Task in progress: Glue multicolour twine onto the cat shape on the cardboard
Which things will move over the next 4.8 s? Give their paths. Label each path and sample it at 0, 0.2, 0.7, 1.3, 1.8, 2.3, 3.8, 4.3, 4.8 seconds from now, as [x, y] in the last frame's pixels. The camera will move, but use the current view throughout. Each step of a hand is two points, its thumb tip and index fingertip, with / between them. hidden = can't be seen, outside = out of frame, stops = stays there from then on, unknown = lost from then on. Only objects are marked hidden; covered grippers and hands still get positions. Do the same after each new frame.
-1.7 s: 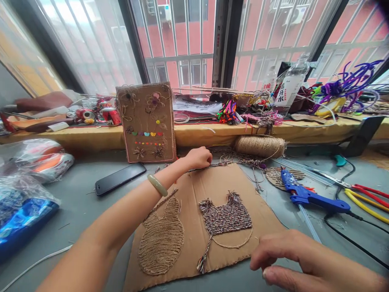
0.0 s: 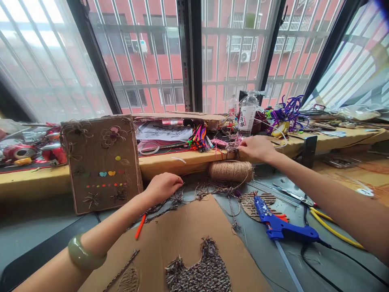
multicolour twine strand: [234, 148] [233, 148] [237, 134] [234, 125] [225, 127] [193, 118] [166, 123] [170, 132] [173, 141]
clear water bottle with red and white label: [247, 115] [247, 115] [247, 115] [247, 115] [247, 115] [247, 115] [290, 165] [289, 137] [274, 124]
spool of jute twine: [231, 171] [231, 171] [231, 171] [239, 182] [231, 181] stops
left hand: [181, 183]/[182, 185] [192, 185]/[194, 189] [203, 184]/[205, 189] [237, 161]/[233, 157] [220, 125]/[221, 133] [189, 106]/[192, 112] [163, 114]/[168, 111] unknown
right hand: [238, 147]/[241, 143] [233, 152]/[234, 144] [238, 124]/[240, 122] [238, 101]/[239, 102] [241, 104]/[241, 105] [215, 117]/[216, 113] [269, 150]/[268, 143] [271, 147]/[266, 140] [256, 135]/[252, 130]

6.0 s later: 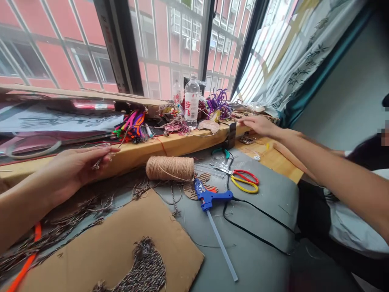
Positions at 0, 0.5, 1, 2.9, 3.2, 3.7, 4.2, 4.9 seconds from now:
multicolour twine strand: [105, 158] [114, 182] [158, 172] [191, 175] [186, 175] [186, 177] [188, 179] [192, 177]
red and yellow scissors: [239, 178] [239, 178] [235, 177] [201, 179] stops
left hand: [107, 152]/[115, 148] [121, 170]/[128, 169] [161, 183]/[161, 158] [205, 190]/[199, 183] [188, 179]/[188, 180] [188, 183]/[189, 184] [188, 184]/[189, 186] [203, 188]/[203, 194]

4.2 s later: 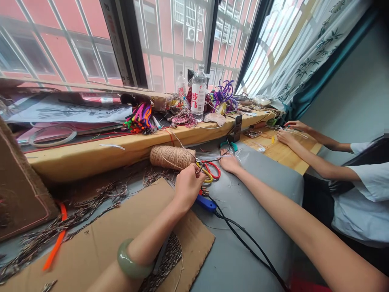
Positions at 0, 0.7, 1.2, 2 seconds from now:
left hand: [198, 174]/[198, 175] [214, 176]/[213, 182] [213, 177]/[212, 183] [218, 182]/[217, 186]
right hand: [216, 159]/[217, 155] [274, 195]/[277, 187] [223, 159]/[225, 154] [303, 211]/[303, 204]

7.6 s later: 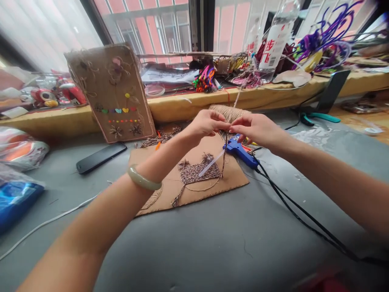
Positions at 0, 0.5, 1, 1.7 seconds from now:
multicolour twine strand: [226, 140] [216, 137] [201, 114] [179, 88]
left hand: [231, 126]/[225, 123] [215, 124]/[216, 120] [195, 120]/[205, 112] [184, 62]/[190, 70]
right hand: [229, 129]/[228, 129] [217, 130]/[212, 137] unknown

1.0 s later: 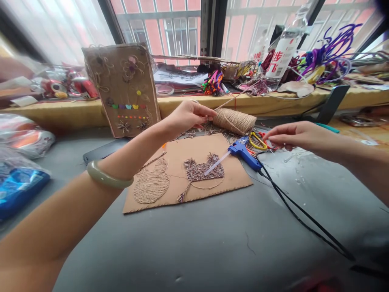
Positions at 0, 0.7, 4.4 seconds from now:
multicolour twine strand: [213, 116] [195, 90] [220, 134]
left hand: [206, 120]/[217, 114] [202, 66]/[207, 74] [213, 121]/[213, 120]

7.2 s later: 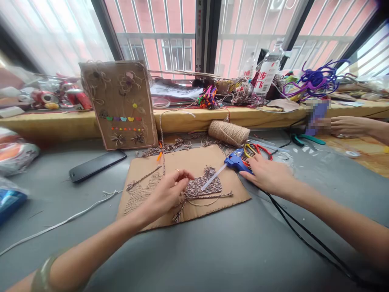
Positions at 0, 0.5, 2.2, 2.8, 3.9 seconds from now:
blue hot glue gun: [238, 162] [264, 164] [280, 163] [308, 162] [286, 165]
round corrugated cardboard piece: hidden [244, 153] [244, 158] [251, 162] [249, 164]
left hand: [186, 179]/[193, 181] [228, 151]/[237, 136] [245, 153]/[240, 154] [237, 155]/[235, 152] [233, 168]/[247, 170]
right hand: [242, 170]/[249, 167] [263, 171]/[265, 172] [270, 172]/[277, 181] [296, 173]/[288, 182] [274, 169]/[274, 180]

